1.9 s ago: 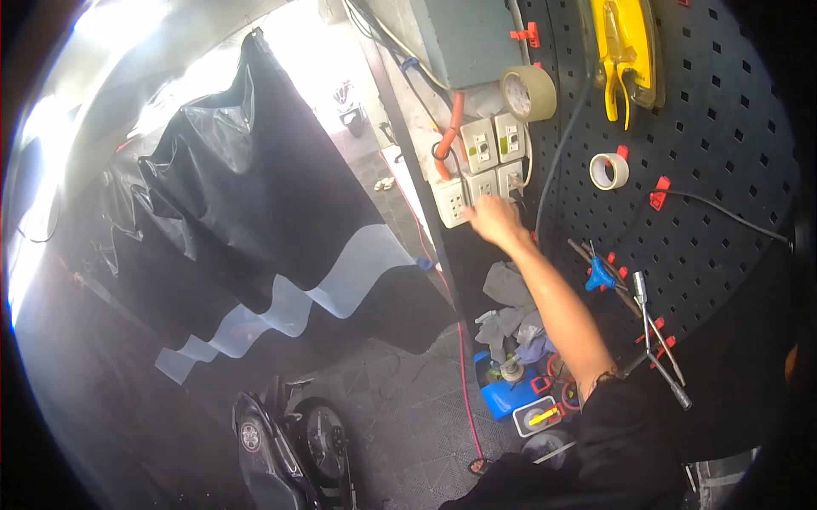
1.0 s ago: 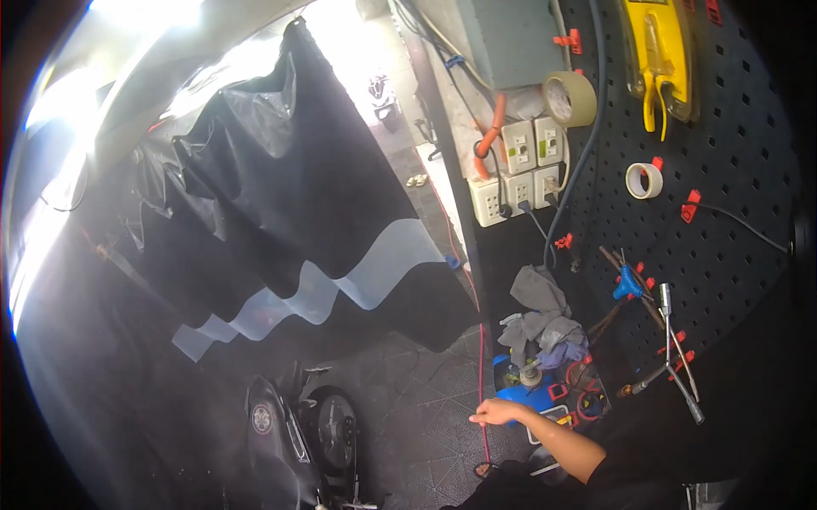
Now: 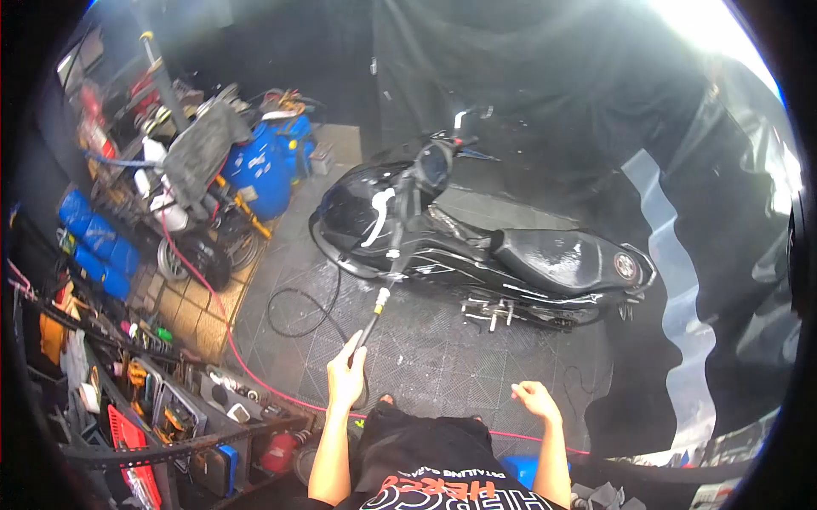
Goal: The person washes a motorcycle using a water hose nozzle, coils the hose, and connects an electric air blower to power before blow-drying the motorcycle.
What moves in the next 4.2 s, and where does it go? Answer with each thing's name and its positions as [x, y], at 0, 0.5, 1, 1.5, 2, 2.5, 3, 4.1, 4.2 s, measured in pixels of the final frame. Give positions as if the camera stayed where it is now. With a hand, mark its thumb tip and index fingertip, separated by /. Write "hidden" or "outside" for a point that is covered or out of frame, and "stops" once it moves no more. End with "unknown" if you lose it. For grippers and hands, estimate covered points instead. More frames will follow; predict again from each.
black water hose with nozzle: [368, 331] [285, 305] [259, 218] [273, 159] [258, 135] [272, 145] [279, 163] [240, 171] [233, 171]
left hand: [359, 350]/[352, 332] [280, 328]/[278, 312] [243, 233]/[249, 221] [248, 162]/[261, 155] [241, 138]/[256, 131] [254, 146]/[270, 140] [257, 163]/[271, 158] [218, 175]/[233, 166] [213, 175]/[227, 167]
right hand: [513, 388]/[515, 398] [378, 336]/[390, 343] [309, 255]/[322, 260] [300, 210]/[311, 214] [278, 194]/[285, 204] [289, 198]/[298, 206] [373, 169]/[406, 164] [303, 153]/[302, 153] [290, 151]/[289, 153]

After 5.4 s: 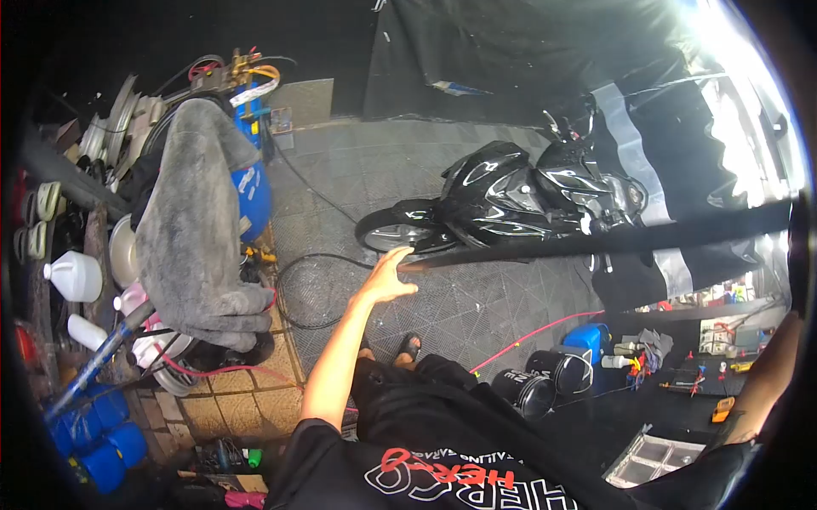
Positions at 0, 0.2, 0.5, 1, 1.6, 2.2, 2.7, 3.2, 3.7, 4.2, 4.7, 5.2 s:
black water hose with nozzle: [511, 251] [525, 239] [269, 149] [370, 279] [373, 157] [375, 63] [438, 22] [599, 17] outside outside outside [377, 27]
left hand: [415, 290]/[411, 249] [419, 263]/[412, 255] [334, 279]/[347, 308] [309, 284]/[333, 309] [381, 165]/[378, 178] [392, 55]/[383, 56] [368, 53]/[370, 54] [397, 105]/[389, 97] [433, 33]/[421, 36] outside outside [367, 17]/[363, 16]

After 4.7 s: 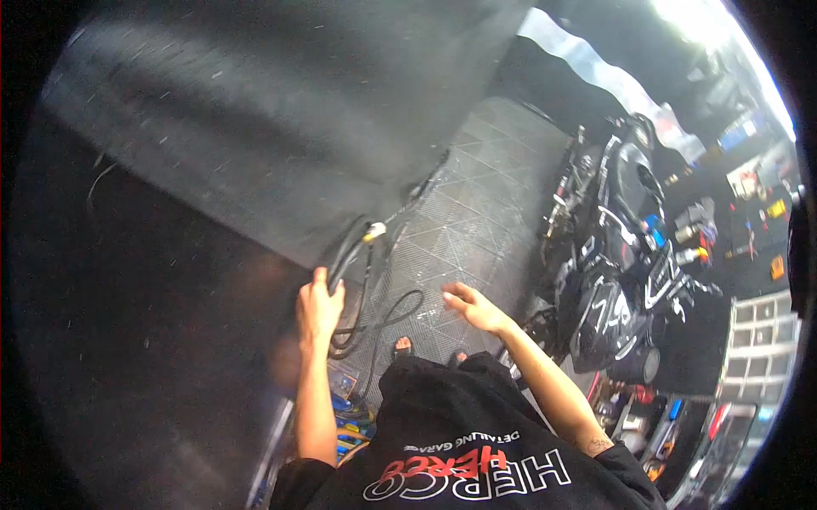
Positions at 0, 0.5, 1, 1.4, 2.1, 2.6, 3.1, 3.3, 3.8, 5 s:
black water hose with nozzle: [347, 274] [347, 297] [346, 289] hidden hidden hidden hidden hidden hidden [347, 292]
grey electric air blower: hidden hidden hidden hidden hidden hidden hidden hidden outside [708, 295]
left hand: [342, 284]/[327, 278] [336, 306]/[328, 306] [360, 322]/[337, 317] [541, 412]/[533, 401] [605, 450]/[605, 450] [615, 468]/[616, 460] [589, 471]/[585, 468] [604, 459]/[600, 460] [645, 438]/[638, 437] [693, 297]/[685, 304]
right hand: [448, 297]/[444, 292] [525, 418]/[522, 425] [532, 450]/[522, 451] [561, 467]/[553, 467] [575, 501]/[569, 500] outside outside outside outside [728, 295]/[725, 299]

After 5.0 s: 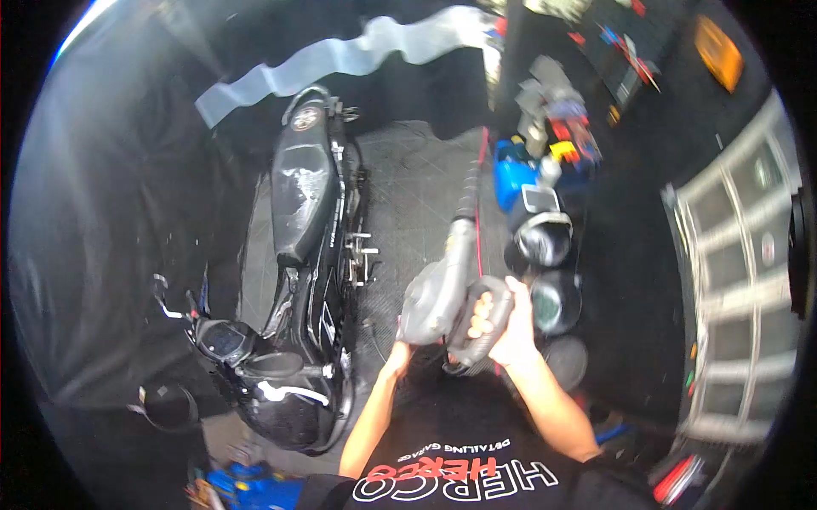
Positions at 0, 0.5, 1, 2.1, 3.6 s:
grey electric air blower: [447, 303] [482, 166] [458, 121] [453, 109] [434, 152]
left hand: [405, 325]/[428, 330] [337, 160]/[338, 170] [327, 107]/[328, 118] [409, 419]/[417, 413] [460, 328]/[474, 350]
right hand: [512, 277]/[492, 299] [497, 154]/[506, 162] [453, 101]/[465, 112] [447, 85]/[451, 85] [429, 108]/[443, 123]

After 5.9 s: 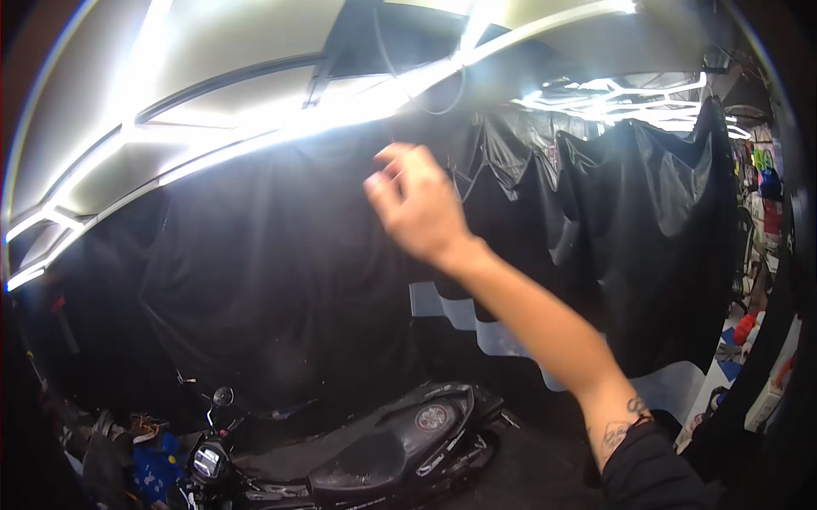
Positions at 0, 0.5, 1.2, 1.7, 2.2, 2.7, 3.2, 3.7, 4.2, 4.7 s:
grey electric air blower: hidden hidden hidden outside outside outside [308, 441] [302, 448] [303, 486] outside
black extension cord with socket: hidden hidden [621, 423] [583, 421] [547, 416] [514, 410] [443, 392] [442, 399] [438, 421] hidden

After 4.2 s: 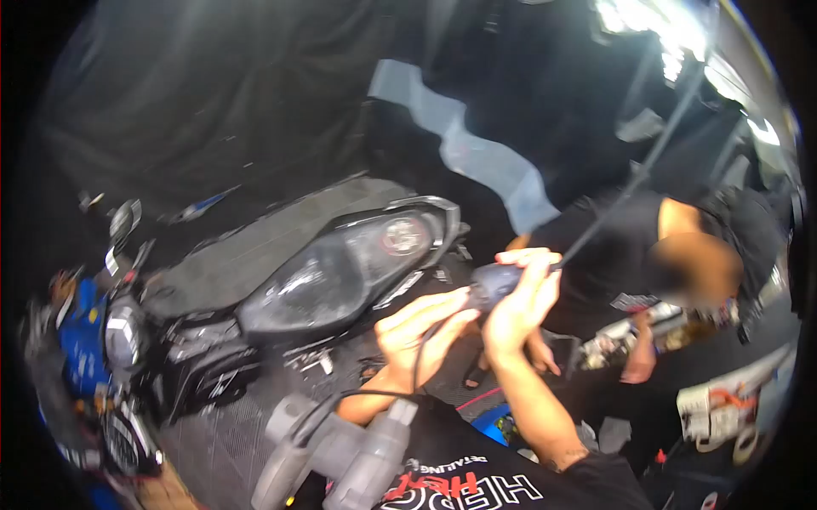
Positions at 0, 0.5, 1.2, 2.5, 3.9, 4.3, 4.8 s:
grey electric air blower: [334, 453] outside [316, 498] [155, 415] [131, 319] [200, 323] [184, 311]
black extension cord with socket: [495, 283] hidden hidden hidden [328, 215] stops
left hand: [473, 314]/[464, 293] [408, 417]/[406, 395] outside/[310, 482] [167, 462]/[129, 412] [124, 334]/[119, 307] [175, 332]/[165, 314] [167, 322]/[158, 300]
right hand: [536, 254]/[520, 256] outside [317, 501]/[321, 488] [173, 356]/[168, 356] [153, 275]/[145, 270] [251, 315]/[239, 305] [229, 289]/[215, 284]

